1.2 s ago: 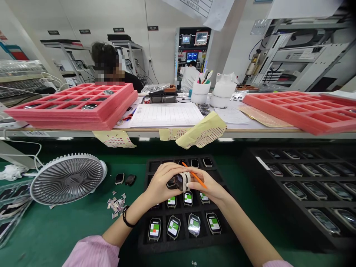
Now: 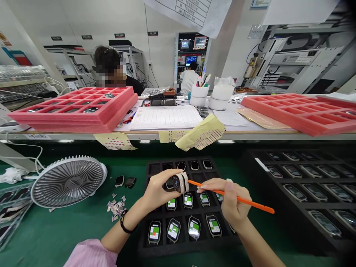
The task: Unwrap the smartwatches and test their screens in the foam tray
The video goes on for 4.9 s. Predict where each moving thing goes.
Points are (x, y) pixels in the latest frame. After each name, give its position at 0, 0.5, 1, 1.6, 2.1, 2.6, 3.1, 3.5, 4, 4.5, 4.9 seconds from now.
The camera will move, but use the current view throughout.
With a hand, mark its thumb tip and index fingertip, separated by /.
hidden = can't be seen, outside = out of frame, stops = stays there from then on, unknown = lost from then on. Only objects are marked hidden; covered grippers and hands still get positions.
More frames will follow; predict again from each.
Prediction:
orange plastic stick: (231, 197) (229, 199) (228, 200) (208, 182) (200, 180) (200, 179) (208, 170) (203, 172) (208, 183) (210, 184) (206, 177)
silver smartwatch: (179, 183) (180, 184) (181, 184) (178, 180) (180, 179) (180, 175) (175, 168) (182, 177) (184, 182) stops
silver smartwatch: (185, 182) (187, 182) (187, 182) (184, 178) (186, 177) (188, 175) (194, 169) (197, 175) (192, 186) (192, 185) (198, 181)
left hand: (182, 188)/(184, 172) (184, 190)/(185, 173) (184, 189)/(186, 173) (181, 183)/(183, 170) (186, 185)/(187, 174) (183, 182)/(177, 161) (178, 175)/(174, 158) (190, 185)/(189, 171) (196, 195)/(196, 175) (197, 195)/(194, 174) (177, 186)/(180, 175)
right hand: (224, 183)/(202, 189) (222, 187)/(199, 193) (219, 187)/(198, 191) (191, 182)/(199, 186) (184, 181)/(199, 183) (188, 175)/(198, 182) (195, 168)/(206, 174) (192, 171)/(203, 174) (193, 182)/(207, 186) (193, 185)/(208, 186) (195, 177)/(206, 179)

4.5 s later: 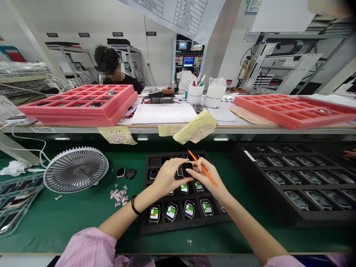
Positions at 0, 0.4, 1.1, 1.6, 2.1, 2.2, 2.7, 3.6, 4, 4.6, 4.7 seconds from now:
orange plastic stick: (203, 168) (200, 167) (182, 173) (176, 183) (173, 185) (172, 185) (186, 161) (193, 159) stops
purple smartwatch: (155, 191) (155, 191) (155, 191) (155, 191) (156, 191) (157, 191) (160, 165) (169, 158) stops
silver smartwatch: (170, 192) (170, 192) (170, 192) (170, 192) (168, 191) (167, 191) (176, 164) (182, 162) stops
left hand: (192, 178)/(189, 161) (175, 172)/(177, 162) (154, 185)/(153, 183) (159, 187)/(157, 183) (159, 199)/(160, 186) (159, 199)/(160, 186) (163, 167)/(164, 158) (174, 157)/(172, 155) (171, 156)/(172, 154) (174, 160)/(173, 151) (173, 159)/(172, 151)
right hand: (189, 169)/(201, 171) (190, 167)/(200, 169) (177, 174)/(180, 176) (171, 185)/(171, 187) (167, 184)/(163, 185) (166, 184)/(163, 186) (176, 166)/(174, 158) (184, 161)/(180, 155) stops

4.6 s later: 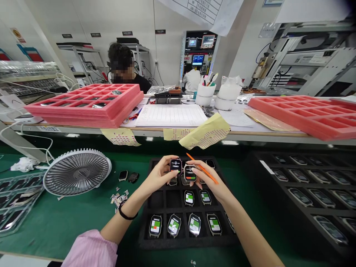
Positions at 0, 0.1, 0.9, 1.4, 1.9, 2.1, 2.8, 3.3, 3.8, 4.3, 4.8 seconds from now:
left hand: (179, 170)/(178, 158) (178, 168)/(178, 158) (175, 164)/(176, 158) (179, 168)/(177, 158) (176, 164)/(176, 159) (175, 163)/(177, 159) (177, 164)/(177, 165) (177, 165)/(177, 161) (175, 163)/(177, 164) (179, 167)/(176, 160) (179, 167)/(177, 166)
right hand: (193, 169)/(187, 165) (193, 169)/(187, 164) (189, 174)/(186, 163) (189, 175)/(185, 164) (189, 173)/(185, 164) (189, 172)/(185, 165) (189, 170)/(185, 170) (189, 172)/(186, 165) (191, 168)/(185, 168) (189, 175)/(185, 165) (189, 172)/(187, 168)

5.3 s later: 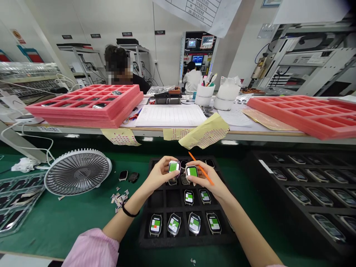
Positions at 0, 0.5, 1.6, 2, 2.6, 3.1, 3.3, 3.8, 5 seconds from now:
orange plastic stick: (201, 168) (203, 168) (200, 167) (195, 172) (199, 177) (198, 179) (199, 179) (217, 172) (226, 187)
purple smartwatch: (174, 168) (172, 171) (178, 168) (181, 177) (180, 179) (182, 181) (183, 182) (178, 174) (181, 179)
silver smartwatch: (192, 173) (195, 174) (188, 171) (187, 175) (188, 178) (189, 180) (190, 180) (185, 174) (188, 177)
left hand: (181, 172)/(177, 163) (178, 164)/(176, 165) (183, 178)/(181, 161) (182, 182)/(187, 169) (190, 187)/(190, 170) (190, 187)/(191, 172) (190, 187)/(191, 173) (188, 185)/(185, 165) (191, 188)/(188, 167)
right hand: (187, 177)/(186, 167) (189, 169)/(188, 168) (190, 165)/(185, 163) (185, 171)/(180, 165) (186, 178)/(179, 170) (184, 184)/(179, 169) (185, 185)/(180, 171) (222, 165)/(202, 170) (224, 171)/(210, 194)

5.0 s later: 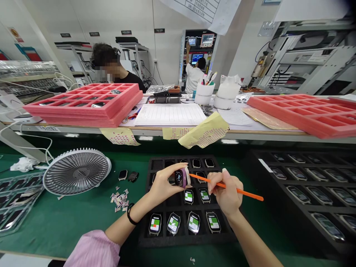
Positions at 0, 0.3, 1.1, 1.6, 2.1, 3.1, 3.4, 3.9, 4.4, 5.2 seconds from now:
orange plastic stick: (226, 187) (226, 191) (225, 192) (220, 177) (200, 174) (204, 177) (208, 174) (221, 173) (224, 175) (212, 191)
purple smartwatch: (180, 178) (181, 177) (182, 179) (181, 175) (175, 172) (180, 174) (178, 167) (167, 180) (157, 200) (157, 200)
silver smartwatch: (187, 177) (188, 176) (188, 177) (186, 174) (184, 172) (187, 172) (190, 168) (208, 170) (214, 176) (215, 177)
left hand: (191, 187)/(188, 166) (191, 187)/(187, 166) (192, 187)/(189, 167) (189, 184)/(186, 166) (187, 181)/(181, 163) (184, 179)/(189, 170) (181, 175)/(179, 160) (169, 185)/(170, 172) (156, 205)/(159, 192) (190, 189)/(190, 192)
right hand: (224, 170)/(209, 193) (219, 175)/(207, 196) (218, 175)/(207, 198) (203, 169)/(205, 176) (188, 170)/(196, 174) (187, 173)/(200, 177) (193, 168)/(204, 175) (208, 166)/(218, 173) (216, 170)/(223, 178) (204, 187)/(201, 189)

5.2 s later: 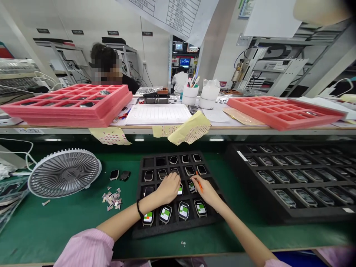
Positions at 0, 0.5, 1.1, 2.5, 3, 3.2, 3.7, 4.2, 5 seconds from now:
orange plastic stick: (199, 182) (204, 177) (200, 156) (192, 157) stops
silver smartwatch: (180, 189) (181, 190) (180, 188) (168, 165) stops
silver smartwatch: (192, 186) (195, 181) (187, 158) (177, 156) stops
left hand: (180, 182)/(180, 185) (183, 184)/(184, 187) (183, 178)/(183, 183) (173, 164)/(172, 159) (171, 162)/(172, 158) (170, 161)/(172, 158) (170, 163)/(171, 157) (173, 168)/(171, 158) (170, 164)/(172, 157)
right hand: (193, 179)/(190, 181) (197, 174)/(193, 176) (191, 152)/(186, 153) (182, 158)/(179, 154) (181, 160)/(178, 156) (181, 160)/(178, 156) (182, 157)/(178, 156) (179, 164)/(177, 156) (180, 162)/(178, 156)

